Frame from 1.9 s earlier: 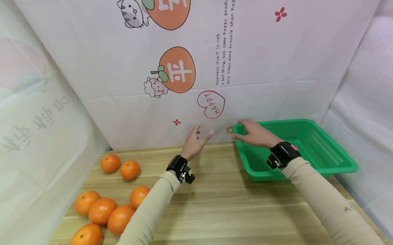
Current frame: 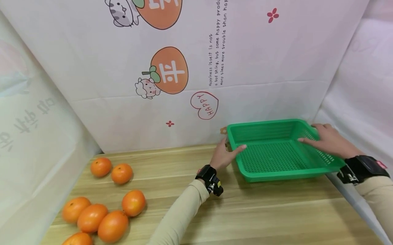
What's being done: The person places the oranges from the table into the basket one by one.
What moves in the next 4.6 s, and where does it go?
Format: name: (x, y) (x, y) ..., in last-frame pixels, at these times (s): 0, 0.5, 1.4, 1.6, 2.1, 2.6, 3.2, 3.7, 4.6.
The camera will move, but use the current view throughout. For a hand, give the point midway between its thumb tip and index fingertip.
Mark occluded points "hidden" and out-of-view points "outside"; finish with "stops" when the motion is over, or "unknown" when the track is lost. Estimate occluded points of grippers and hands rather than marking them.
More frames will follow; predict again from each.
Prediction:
green plastic basket: (282, 150) (282, 150) (281, 149) (281, 149) (282, 149) (282, 149) (280, 150) (278, 150) (271, 151)
left hand: (240, 140) (245, 141) (242, 146) (244, 147) (245, 147) (246, 148) (243, 148) (240, 149) (234, 150)
right hand: (311, 132) (320, 137) (322, 143) (322, 144) (322, 145) (322, 145) (321, 145) (318, 146) (312, 148)

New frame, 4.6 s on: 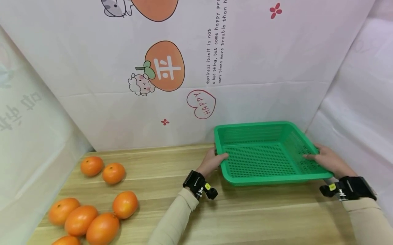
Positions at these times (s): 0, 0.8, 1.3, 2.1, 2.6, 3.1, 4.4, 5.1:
green plastic basket: (269, 153) (264, 154) (260, 155) (253, 156) (249, 157) (246, 157) (237, 157) (230, 157)
left hand: (231, 151) (224, 152) (220, 153) (212, 154) (209, 154) (206, 155) (199, 157) (192, 158)
right hand: (311, 150) (305, 151) (301, 150) (295, 152) (291, 149) (288, 152) (279, 153) (271, 152)

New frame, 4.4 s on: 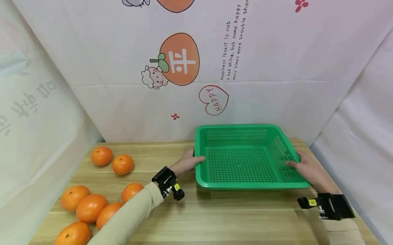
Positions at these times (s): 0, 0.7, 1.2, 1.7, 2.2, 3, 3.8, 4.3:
green plastic basket: (248, 157) (241, 156) (234, 157) (231, 157) (226, 156) (220, 156) stops
left hand: (209, 154) (202, 155) (195, 156) (193, 157) (189, 157) (183, 157) stops
right hand: (292, 155) (284, 154) (278, 155) (276, 154) (271, 154) (265, 154) (263, 154) (262, 158)

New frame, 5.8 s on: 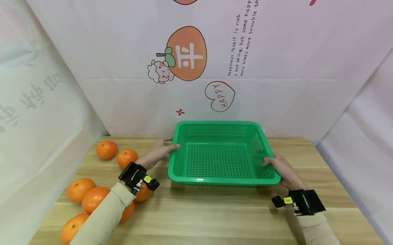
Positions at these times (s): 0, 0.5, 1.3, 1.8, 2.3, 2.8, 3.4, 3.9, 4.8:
small orange: (141, 190) (141, 190) (141, 190) (141, 190) (141, 190) (141, 187) (149, 184) (152, 184) (153, 180)
left hand: (180, 142) (172, 141) (162, 155) (151, 169) (147, 180) (151, 187) (162, 184) (168, 187) (166, 185)

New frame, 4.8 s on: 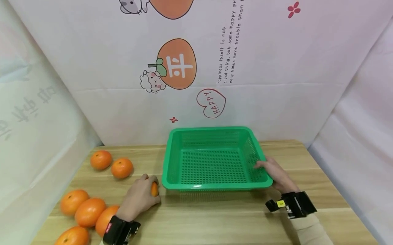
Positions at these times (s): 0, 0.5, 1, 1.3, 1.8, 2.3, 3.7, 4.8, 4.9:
small orange: (149, 189) (148, 188) (148, 189) (148, 189) (147, 187) (146, 182) (157, 180) (171, 177) (172, 177)
left hand: (162, 192) (161, 193) (161, 193) (161, 193) (160, 189) (160, 182) (172, 180) (184, 179) (185, 179)

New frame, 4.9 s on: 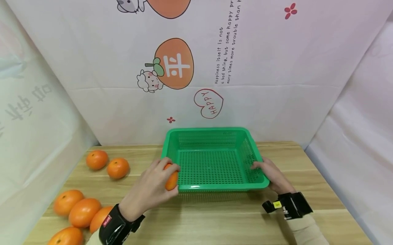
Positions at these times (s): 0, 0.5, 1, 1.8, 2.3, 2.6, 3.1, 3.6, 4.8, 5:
small orange: (168, 177) (172, 172) (178, 168) (187, 156) (194, 151) (198, 148) (202, 145) (208, 143) (222, 146) (223, 147)
left hand: (181, 179) (186, 175) (191, 172) (199, 162) (205, 157) (209, 154) (213, 152) (219, 150) (232, 152) (234, 153)

